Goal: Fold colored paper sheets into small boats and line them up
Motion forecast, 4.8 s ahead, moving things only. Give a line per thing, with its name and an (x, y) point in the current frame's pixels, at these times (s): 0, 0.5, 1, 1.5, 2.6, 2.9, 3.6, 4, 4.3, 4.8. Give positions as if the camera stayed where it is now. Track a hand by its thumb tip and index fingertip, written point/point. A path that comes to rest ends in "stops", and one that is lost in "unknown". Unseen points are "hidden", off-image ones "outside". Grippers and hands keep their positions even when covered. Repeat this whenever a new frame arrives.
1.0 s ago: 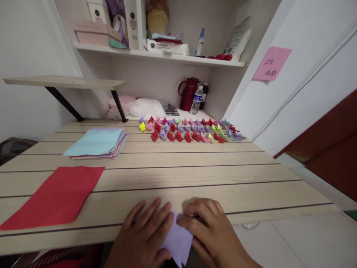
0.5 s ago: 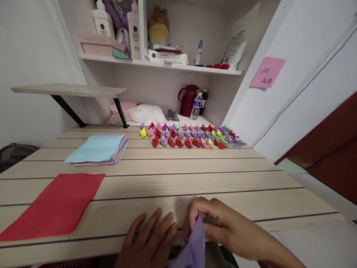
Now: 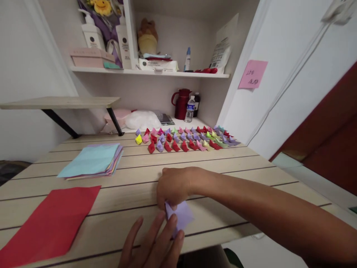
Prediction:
lavender folded paper: (180, 217) (166, 216) (172, 243) (171, 230) (172, 227) (173, 228) (169, 196) (156, 158) (153, 159) (158, 160)
right hand: (174, 207)/(171, 215) (172, 235)/(161, 211) (181, 261)/(175, 239) (185, 233)/(180, 234) (183, 226)/(172, 226) (185, 236)/(172, 230) (170, 149)/(162, 154) (172, 149)/(161, 156) (161, 158)/(157, 158) (162, 157)/(162, 163)

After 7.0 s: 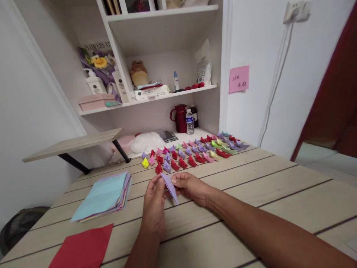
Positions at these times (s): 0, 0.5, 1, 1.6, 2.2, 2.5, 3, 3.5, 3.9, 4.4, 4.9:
lavender folded paper: (170, 188) (174, 186) (176, 185) (169, 189) (163, 188) (157, 187) (159, 187) (167, 187) (175, 205) (208, 265) outside
left hand: (163, 178)/(163, 176) (168, 180)/(168, 178) (171, 181)/(168, 176) (172, 183)/(170, 181) (159, 181)/(160, 182) (152, 181)/(153, 181) (159, 189)/(158, 183) (164, 189)/(163, 182) (172, 202)/(174, 202) outside/(199, 260) outside
right hand: (170, 180)/(172, 186) (171, 179)/(174, 186) (172, 178)/(172, 183) (170, 179)/(173, 183) (173, 173)/(174, 172) (163, 191)/(167, 197) (160, 199)/(159, 187) (170, 188)/(164, 180) (179, 199)/(171, 198) (216, 258)/(200, 254) outside/(219, 266)

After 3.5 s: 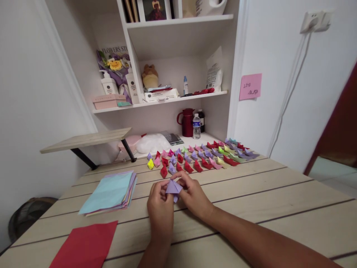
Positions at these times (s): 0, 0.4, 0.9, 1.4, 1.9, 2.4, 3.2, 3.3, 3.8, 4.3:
lavender folded paper: (173, 189) (181, 208) outside outside outside outside outside outside outside outside
left hand: (170, 191)/(170, 183) (177, 205)/(179, 204) outside/(204, 267) outside outside outside outside outside (202, 263)/(202, 259) outside/(219, 265)
right hand: (176, 190)/(171, 182) (185, 202)/(177, 201) (221, 267)/(205, 261) outside outside outside outside outside (226, 262)/(211, 237) outside/(213, 252)

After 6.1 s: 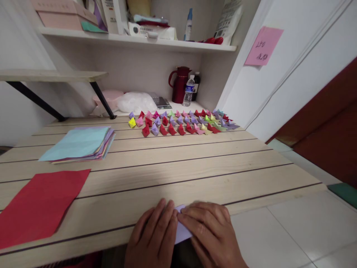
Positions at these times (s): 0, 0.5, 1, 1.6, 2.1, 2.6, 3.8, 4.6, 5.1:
lavender folded paper: (181, 226) (188, 239) (175, 215) (170, 209) (174, 212) (175, 211) (174, 208) (173, 223) (180, 183)
left hand: (168, 232)/(177, 215) (175, 241)/(183, 232) (167, 237)/(175, 227) (167, 239)/(174, 225) (169, 235)/(171, 216) (168, 226)/(173, 225) (162, 228)/(173, 209) (160, 238)/(169, 223) (153, 197)/(157, 196)
right hand: (194, 227)/(178, 215) (193, 228)/(198, 231) (169, 213)/(166, 215) (182, 249)/(172, 209) (188, 218)/(179, 220) (186, 212)/(181, 214) (175, 202)/(183, 205) (186, 236)/(173, 228) (179, 187)/(178, 171)

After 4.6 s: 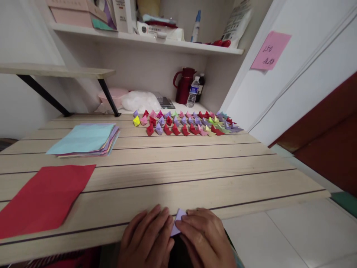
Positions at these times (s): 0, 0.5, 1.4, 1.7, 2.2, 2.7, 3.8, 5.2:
lavender folded paper: (178, 222) (187, 183) (173, 137) (175, 139) (172, 139) (169, 139) (171, 143) (173, 144)
left hand: (164, 236)/(174, 221) (160, 194)/(163, 194) (173, 141)/(172, 149) (172, 141)/(172, 149) (172, 138)/(169, 146) (171, 139)/(168, 150) (169, 139)/(166, 152) (172, 139)/(169, 153)
right hand: (190, 235)/(178, 226) (186, 186)/(184, 171) (173, 135)/(175, 139) (173, 136)/(175, 142) (171, 142)/(174, 148) (170, 141)/(174, 150) (182, 130)/(181, 143) (177, 140)/(169, 137)

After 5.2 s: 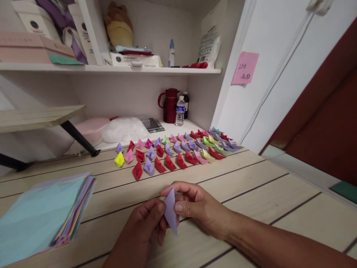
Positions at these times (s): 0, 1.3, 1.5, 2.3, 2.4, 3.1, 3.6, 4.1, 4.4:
lavender folded paper: (171, 211) (173, 207) (171, 207) (173, 212) (174, 212) (168, 208) (159, 203) stops
left hand: (168, 201)/(167, 225) (169, 202)/(167, 221) (166, 202)/(166, 218) (182, 225)/(184, 213) (181, 224)/(185, 209) (166, 201)/(171, 213) (158, 198)/(161, 208) (157, 199)/(150, 221) (155, 201)/(149, 222)
right hand: (175, 210)/(163, 197) (169, 207)/(164, 193) (168, 207)/(170, 201) (181, 207)/(172, 217) (182, 207)/(173, 218) (168, 207)/(163, 195) (169, 212)/(169, 217) (160, 232)/(167, 210) (166, 213)/(166, 184)

